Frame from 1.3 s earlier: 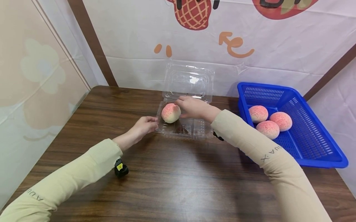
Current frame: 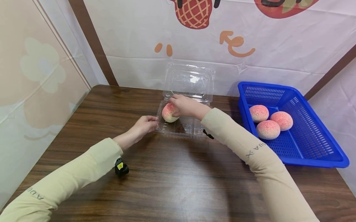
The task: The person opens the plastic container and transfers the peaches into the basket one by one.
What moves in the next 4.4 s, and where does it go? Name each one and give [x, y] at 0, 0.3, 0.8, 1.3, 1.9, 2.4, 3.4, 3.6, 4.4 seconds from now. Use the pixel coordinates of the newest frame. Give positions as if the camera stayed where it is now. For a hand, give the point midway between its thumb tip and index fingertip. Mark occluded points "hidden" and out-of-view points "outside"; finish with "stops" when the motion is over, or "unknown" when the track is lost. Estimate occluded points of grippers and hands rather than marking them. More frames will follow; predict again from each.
pink and cream peach: [171, 113] [171, 113] [171, 113] [173, 115] [174, 117] [174, 118] [176, 112] [177, 111] [181, 107]
right hand: [164, 110] [163, 110] [160, 112] [161, 115] [162, 119] [163, 121] [166, 113] [167, 112] [171, 110]

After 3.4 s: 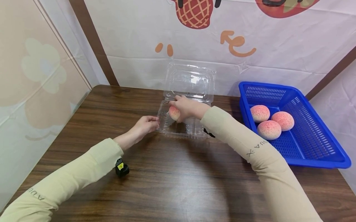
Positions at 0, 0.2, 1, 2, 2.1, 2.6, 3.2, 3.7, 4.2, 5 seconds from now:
pink and cream peach: [177, 112] [178, 111] [181, 107] [186, 105] [187, 104] [190, 100] [194, 97] [197, 95] [200, 93] [206, 92]
right hand: [166, 113] [167, 112] [172, 110] [177, 106] [177, 106] [180, 102] [184, 99] [187, 98] [190, 96] [196, 94]

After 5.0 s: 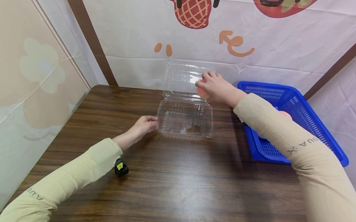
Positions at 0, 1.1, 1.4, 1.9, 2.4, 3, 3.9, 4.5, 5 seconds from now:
pink and cream peach: [205, 91] [214, 92] [218, 93] [226, 93] [233, 94] [240, 94] [249, 98] [254, 101] [260, 102]
right hand: [194, 94] [203, 95] [208, 95] [217, 96] [222, 96] [230, 96] [238, 100] [243, 103] [249, 105]

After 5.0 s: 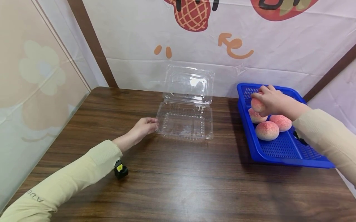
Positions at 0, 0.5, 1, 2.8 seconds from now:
pink and cream peach: [259, 104] [264, 106] [270, 109] hidden
right hand: [248, 107] [253, 108] [259, 111] unknown

